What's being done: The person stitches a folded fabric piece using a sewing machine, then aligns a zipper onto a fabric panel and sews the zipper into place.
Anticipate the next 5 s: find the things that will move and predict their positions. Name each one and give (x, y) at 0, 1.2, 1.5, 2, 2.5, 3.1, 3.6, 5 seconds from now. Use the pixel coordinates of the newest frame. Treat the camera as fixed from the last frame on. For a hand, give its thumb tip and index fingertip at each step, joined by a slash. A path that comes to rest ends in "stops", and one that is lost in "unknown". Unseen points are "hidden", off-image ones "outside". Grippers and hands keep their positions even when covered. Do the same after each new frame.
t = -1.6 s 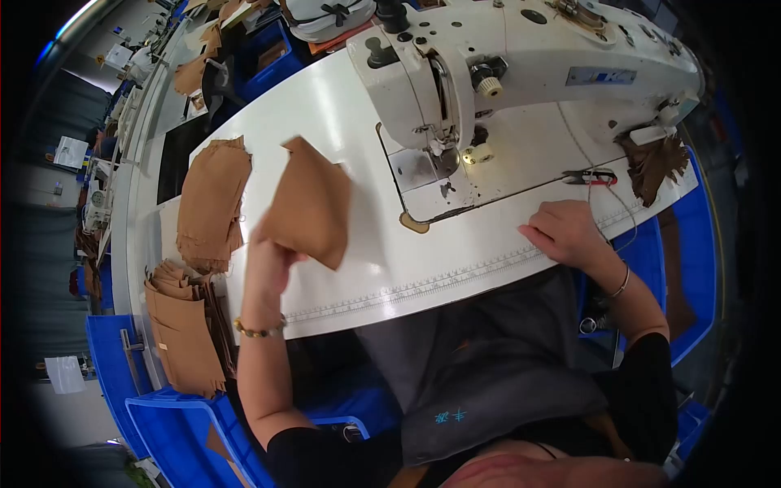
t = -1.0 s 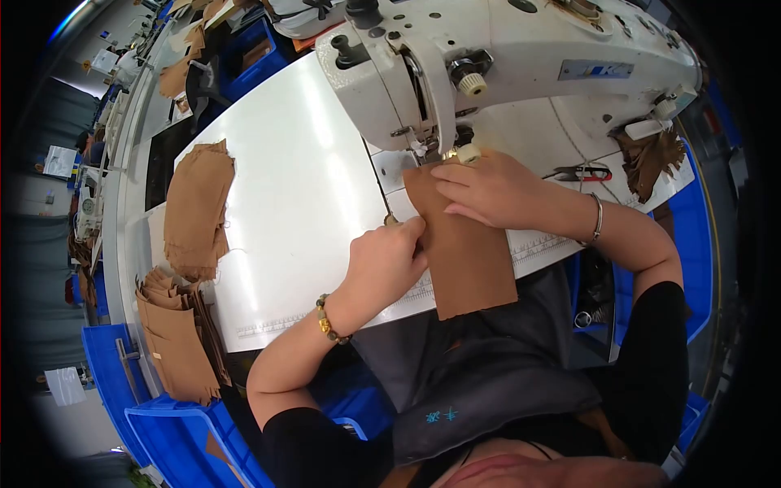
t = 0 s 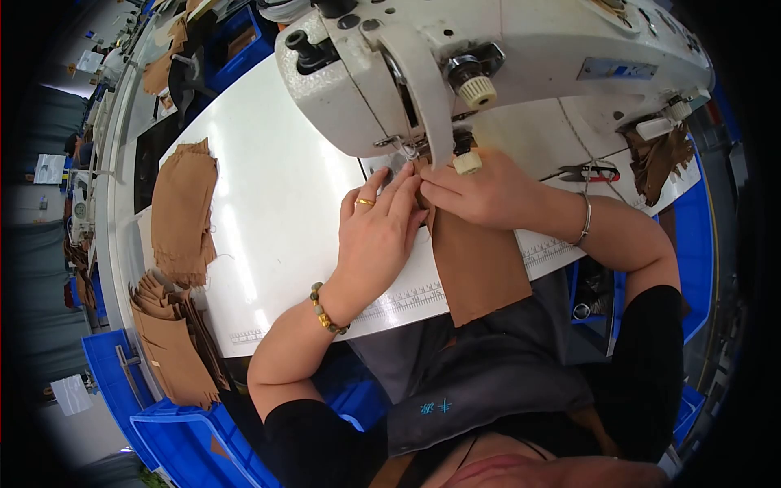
folded brown fabric piece: (473, 248) (466, 238) (457, 213) (469, 222) stops
left hand: (419, 212)/(416, 172) (406, 215)/(412, 171) (438, 329)/(451, 303) (424, 230)/(424, 191) (441, 233)/(419, 177) stops
right hand: (444, 199)/(444, 190) (447, 187)/(442, 178) (468, 288)/(450, 267) (477, 310)/(468, 298) (620, 211)/(625, 200) (669, 143)/(665, 132) (677, 154)/(681, 154) (681, 171)/(682, 164)

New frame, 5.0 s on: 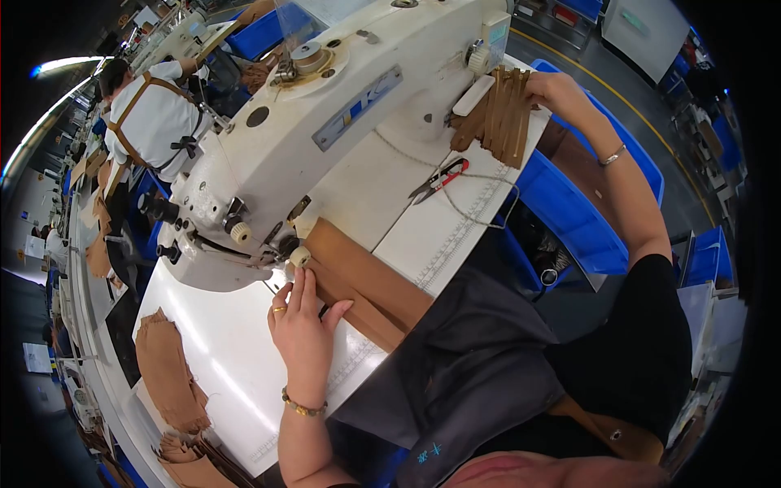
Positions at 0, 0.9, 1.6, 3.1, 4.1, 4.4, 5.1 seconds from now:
folded brown fabric piece: (362, 282) (384, 293) (380, 292) (382, 296) (361, 276) stops
brown zipper with gold teeth: (522, 116) (347, 304) (350, 307) (347, 308) (346, 305) (327, 304) (344, 304)
left hand: (348, 304)/(305, 274) (339, 311)/(304, 289) (344, 308)/(306, 279) (358, 299)/(306, 273) (353, 329)/(342, 296) (345, 339)/(336, 309) (367, 339)/(358, 316)
right hand: (531, 101)/(528, 96) (345, 284)/(327, 285) (334, 281)/(320, 275) (349, 287)/(323, 265) (399, 336)/(374, 321) (403, 344)/(384, 334) (402, 350)/(400, 343)

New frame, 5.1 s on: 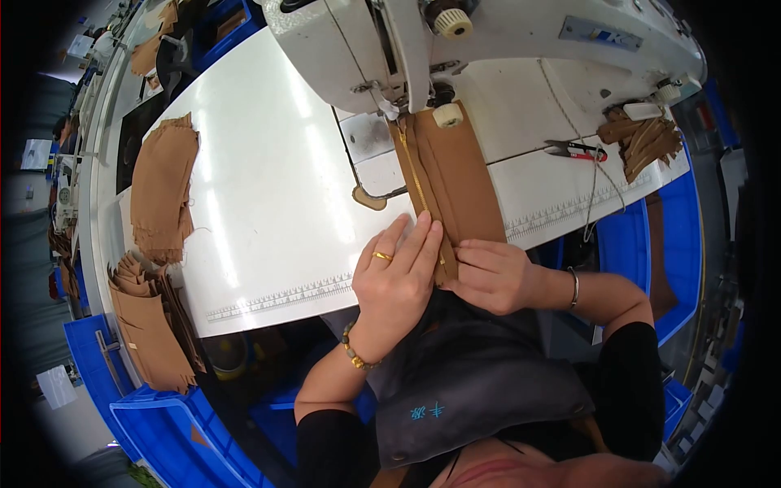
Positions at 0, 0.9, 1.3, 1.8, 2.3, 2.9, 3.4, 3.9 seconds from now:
folded brown fabric piece: (458, 189) (473, 210) (475, 218) (472, 218) (451, 193) (450, 191) (468, 222) (469, 221)
brown fabric panel with slit: (149, 338) (149, 338) (149, 338) (149, 338) (149, 338) (140, 339) (320, 268) (348, 256)
left hand: (424, 253)/(436, 223) (433, 258)/(442, 225) (435, 269)/(447, 227) (452, 290)/(449, 241) (191, 301)/(162, 295) (106, 342)/(103, 338) (358, 390)/(373, 335) (297, 175)/(287, 169)
right hand: (451, 285)/(457, 277) (420, 193)/(401, 154) (428, 212)/(404, 156) (429, 215)/(407, 156) (439, 223)/(408, 157) (435, 221)/(410, 152) (429, 218)/(410, 155) (425, 206)/(409, 158)

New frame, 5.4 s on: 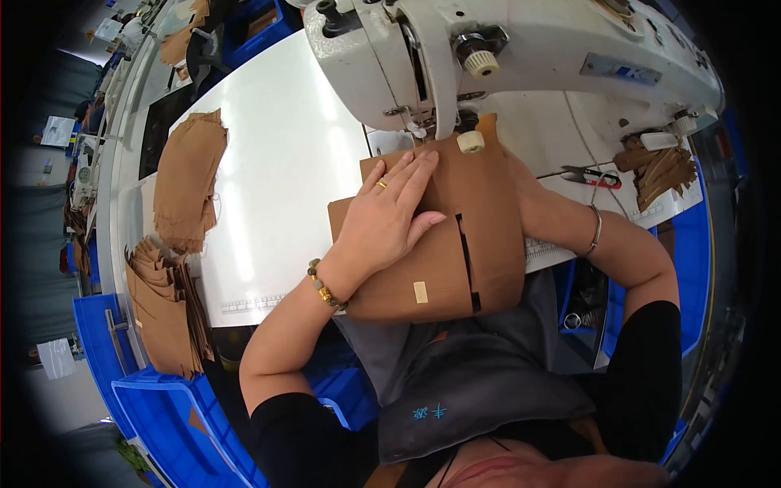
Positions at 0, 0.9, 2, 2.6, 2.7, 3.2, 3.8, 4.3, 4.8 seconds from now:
folded brown fabric piece: (487, 124) hidden hidden hidden hidden hidden hidden (516, 254) (513, 244)
brown fabric panel with slit: (433, 234) (418, 227) stops
left hand: (443, 220)/(430, 154) (402, 160)/(394, 131) (411, 185)/(420, 152) (411, 186)/(422, 153) (411, 185)/(423, 152) (411, 180)/(418, 151) (414, 176)/(419, 154) (426, 188)/(417, 156) unknown
right hand: (459, 193)/(439, 165) (464, 210)/(441, 180) (462, 210)/(433, 175) (462, 210)/(435, 175) (462, 209)/(436, 174) (464, 211)/(436, 175) (488, 295)/(459, 266) (463, 198)/(483, 179) (441, 189)/(441, 155)

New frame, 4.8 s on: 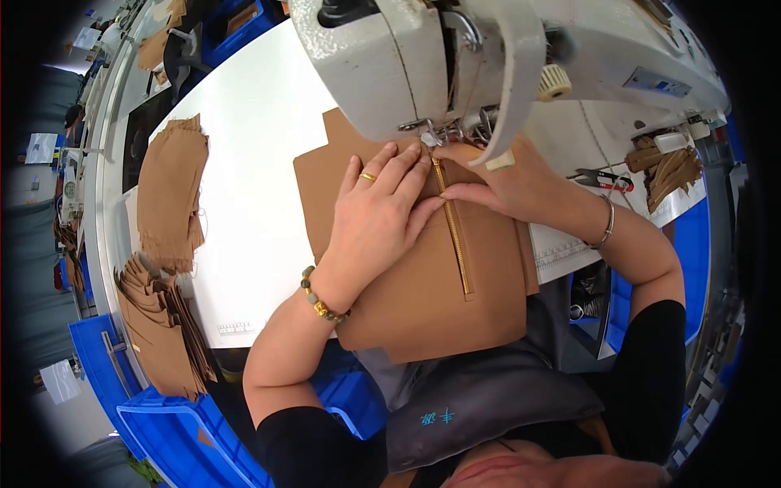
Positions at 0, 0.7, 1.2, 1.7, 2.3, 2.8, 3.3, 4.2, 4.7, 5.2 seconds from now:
folded brown fabric piece: (528, 256) (533, 248) (531, 242) (532, 243) (531, 240) (532, 245) (531, 255) (533, 257) (534, 258) (533, 248)
right hand: (449, 198)/(448, 159) (668, 131)/(681, 137) unknown

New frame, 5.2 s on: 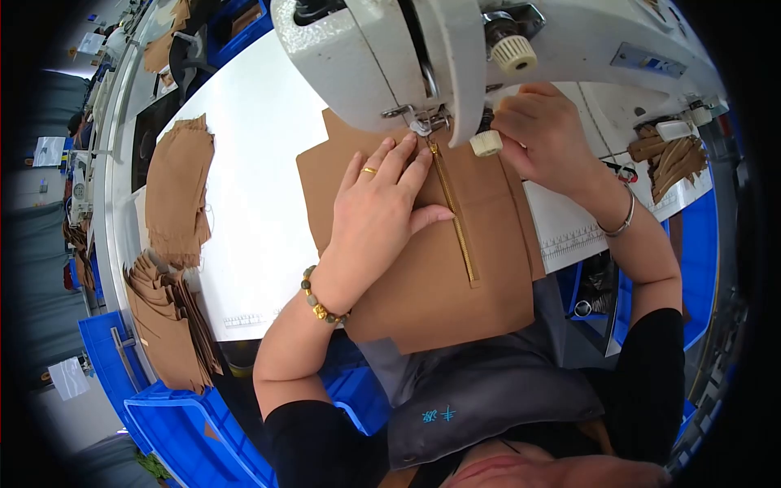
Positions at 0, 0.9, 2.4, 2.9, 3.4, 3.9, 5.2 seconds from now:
left hand: (445, 213)/(421, 149) (443, 213)/(423, 150) (443, 215)/(420, 160) (441, 216)/(420, 155) (443, 217)/(425, 154) (439, 209)/(422, 153) (435, 198)/(413, 146)
right hand: (480, 133)/(487, 126) (474, 140)/(466, 129) (453, 196)/(453, 168) (455, 202)/(443, 165) (457, 214)/(445, 168) (456, 208)/(442, 161) (451, 194)/(439, 153)

